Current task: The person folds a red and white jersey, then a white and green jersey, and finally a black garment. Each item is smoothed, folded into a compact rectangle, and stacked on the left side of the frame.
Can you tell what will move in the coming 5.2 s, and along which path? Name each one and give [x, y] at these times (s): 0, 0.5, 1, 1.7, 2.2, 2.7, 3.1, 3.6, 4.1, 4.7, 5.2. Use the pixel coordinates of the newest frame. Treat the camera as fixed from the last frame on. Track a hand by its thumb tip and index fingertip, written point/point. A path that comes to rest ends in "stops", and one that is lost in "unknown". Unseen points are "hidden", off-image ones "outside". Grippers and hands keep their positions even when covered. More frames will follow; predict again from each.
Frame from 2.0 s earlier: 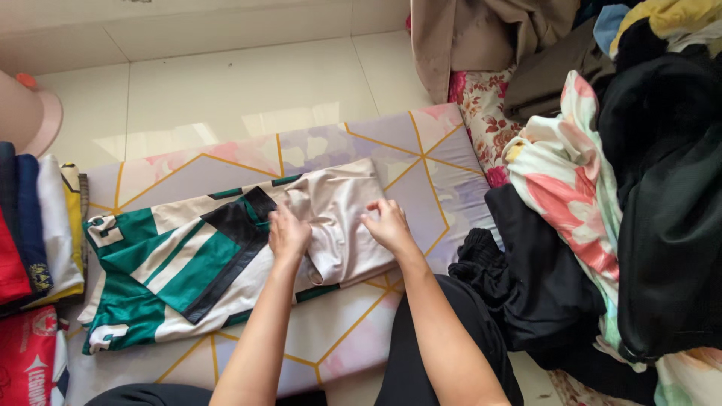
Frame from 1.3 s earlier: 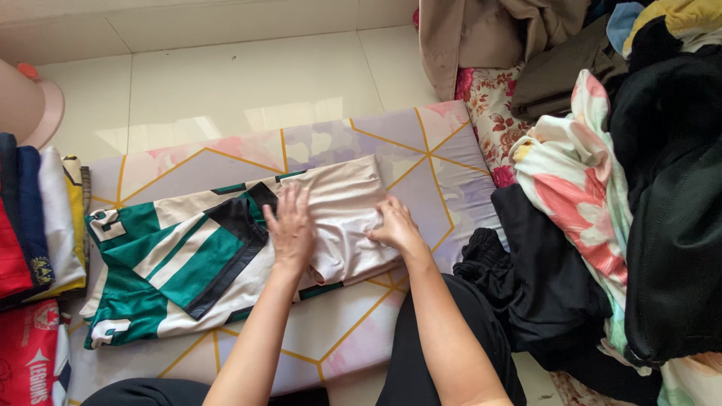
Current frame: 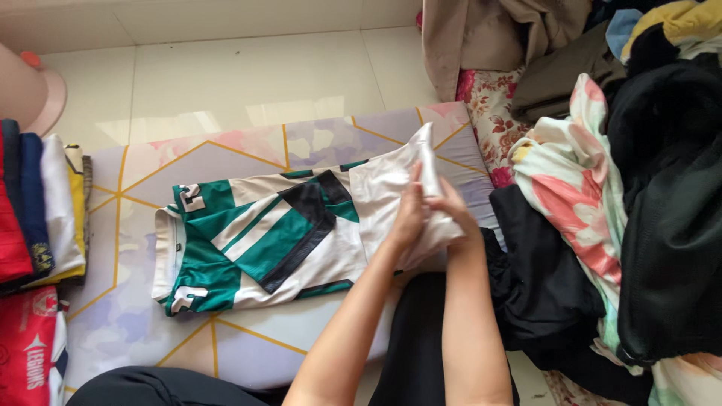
green and white jersey: [305, 235] [259, 245] [267, 242] [321, 232] [307, 240] [300, 246] [307, 251] [108, 305] outside outside outside
left hand: [413, 182]/[415, 162] [278, 229]/[277, 215] [334, 233]/[311, 211] [298, 212]/[318, 225] [292, 235]/[271, 210] [288, 246]/[245, 233] [286, 244]/[271, 240] [123, 251]/[123, 239] outside outside [234, 249]/[219, 238]
right hand: [427, 200]/[419, 170] [324, 231]/[318, 215] [345, 224]/[344, 214] [311, 237]/[313, 201] [314, 234]/[331, 205] [323, 247]/[337, 221] [351, 250]/[350, 239] [225, 277]/[212, 232] outside outside [289, 267]/[286, 257]

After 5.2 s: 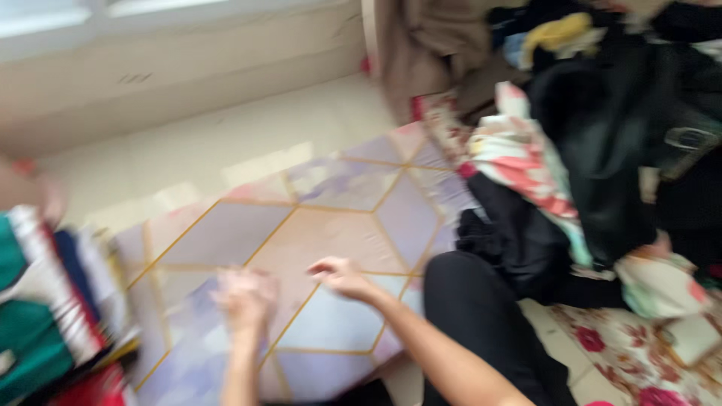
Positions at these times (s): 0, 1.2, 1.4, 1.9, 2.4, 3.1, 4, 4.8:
long black trousers: [604, 158] [711, 135] outside outside outside [707, 250] stops
navy-black garment: [553, 101] [553, 101] [553, 101] [553, 101] [553, 101] [490, 161] [345, 284] [314, 252]
left hand: [266, 274]/[250, 269] [561, 252]/[546, 225] [564, 253]/[562, 242] [651, 358]/[640, 349] [585, 240]/[578, 228] [418, 199]/[446, 196] [291, 314]/[262, 324] [292, 246]/[277, 245]
right hand: [317, 278]/[311, 271] [540, 275]/[535, 274] [599, 268]/[579, 269] [652, 256]/[655, 242] [649, 236]/[662, 224] [458, 219]/[457, 214] [422, 232]/[423, 225] [412, 210]/[415, 207]

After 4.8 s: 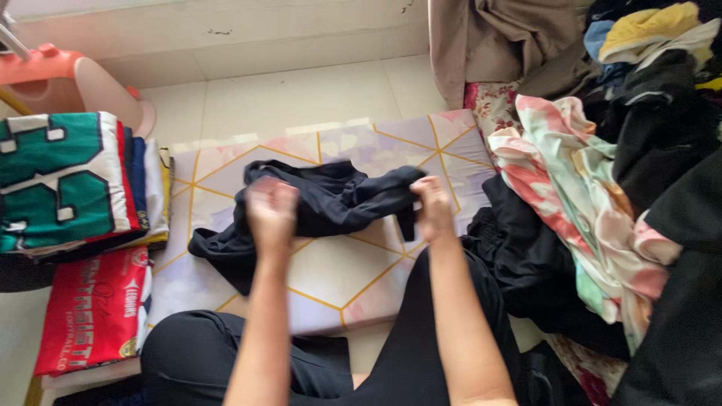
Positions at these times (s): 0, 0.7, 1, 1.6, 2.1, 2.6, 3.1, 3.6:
navy-black garment: [316, 205] [294, 214] [288, 222] [271, 217] [299, 213] [301, 178] [289, 189] [287, 193]
left hand: [285, 189]/[275, 185] [337, 235]/[344, 232] [267, 223]/[277, 215] [200, 243]/[207, 228] [224, 230]/[243, 221] [227, 212]/[222, 209] [316, 232]/[311, 221] [248, 232]/[260, 223]
right hand: [416, 191]/[419, 189] [356, 231]/[362, 231] [380, 213]/[380, 213] [321, 231]/[335, 201] [463, 160]/[470, 152] [338, 134]/[339, 115] [361, 219]/[359, 208] [357, 207]/[348, 208]

